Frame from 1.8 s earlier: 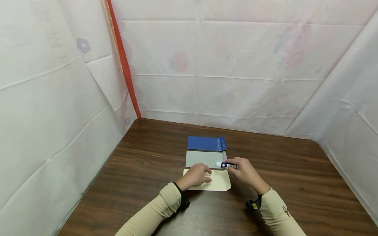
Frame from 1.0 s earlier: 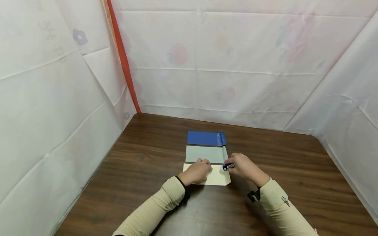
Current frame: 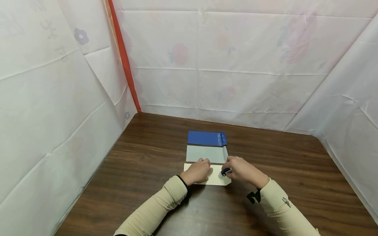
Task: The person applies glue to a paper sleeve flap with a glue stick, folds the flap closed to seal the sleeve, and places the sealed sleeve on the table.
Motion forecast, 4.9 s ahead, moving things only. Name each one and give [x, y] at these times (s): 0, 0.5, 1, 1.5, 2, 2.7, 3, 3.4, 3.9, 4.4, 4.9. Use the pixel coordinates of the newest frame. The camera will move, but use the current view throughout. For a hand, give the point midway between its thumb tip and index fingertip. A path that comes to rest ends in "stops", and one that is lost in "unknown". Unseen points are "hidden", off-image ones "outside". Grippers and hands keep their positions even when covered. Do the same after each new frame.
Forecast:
glue stick: [226, 172] [227, 168] [229, 175] [226, 169] [228, 169] [227, 177] [228, 167] [227, 169] [229, 179] [230, 177] [231, 175]
right hand: [220, 173] [221, 171] [223, 176] [220, 171] [221, 171] [221, 178] [221, 168] [220, 171] [223, 181] [224, 179] [224, 177]

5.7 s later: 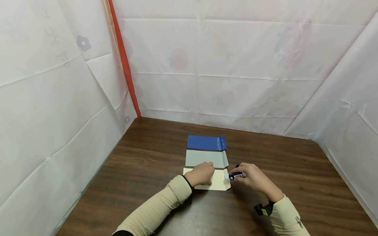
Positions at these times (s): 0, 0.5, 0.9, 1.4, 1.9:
glue stick: [235, 176] [237, 174] [240, 173] [242, 173] [244, 173]
left hand: [204, 182] [207, 180] [207, 179] [210, 177] [214, 176]
right hand: [228, 177] [231, 175] [234, 174] [235, 174] [237, 173]

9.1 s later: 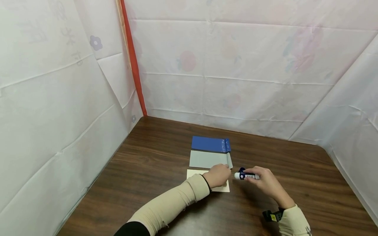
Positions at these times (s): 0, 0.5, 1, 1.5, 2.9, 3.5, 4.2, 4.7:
glue stick: [246, 176] [247, 176] [246, 176] [246, 175] [244, 175] [244, 174] [244, 173] [241, 168]
left hand: [221, 181] [218, 188] [217, 190] [219, 190] [211, 164] [209, 167] [210, 166] [213, 165]
right hand: [240, 177] [240, 177] [240, 177] [239, 175] [238, 176] [238, 175] [238, 174] [235, 168]

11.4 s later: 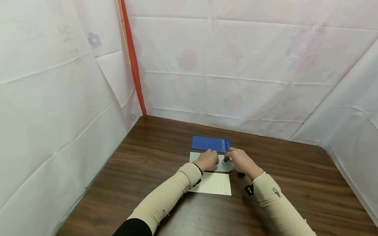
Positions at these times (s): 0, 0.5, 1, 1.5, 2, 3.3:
glue stick: [227, 160] [229, 168] [233, 165] [234, 163] [235, 162] [245, 159]
right hand: [221, 161] [224, 170] [227, 167] [227, 166] [228, 164] [239, 160]

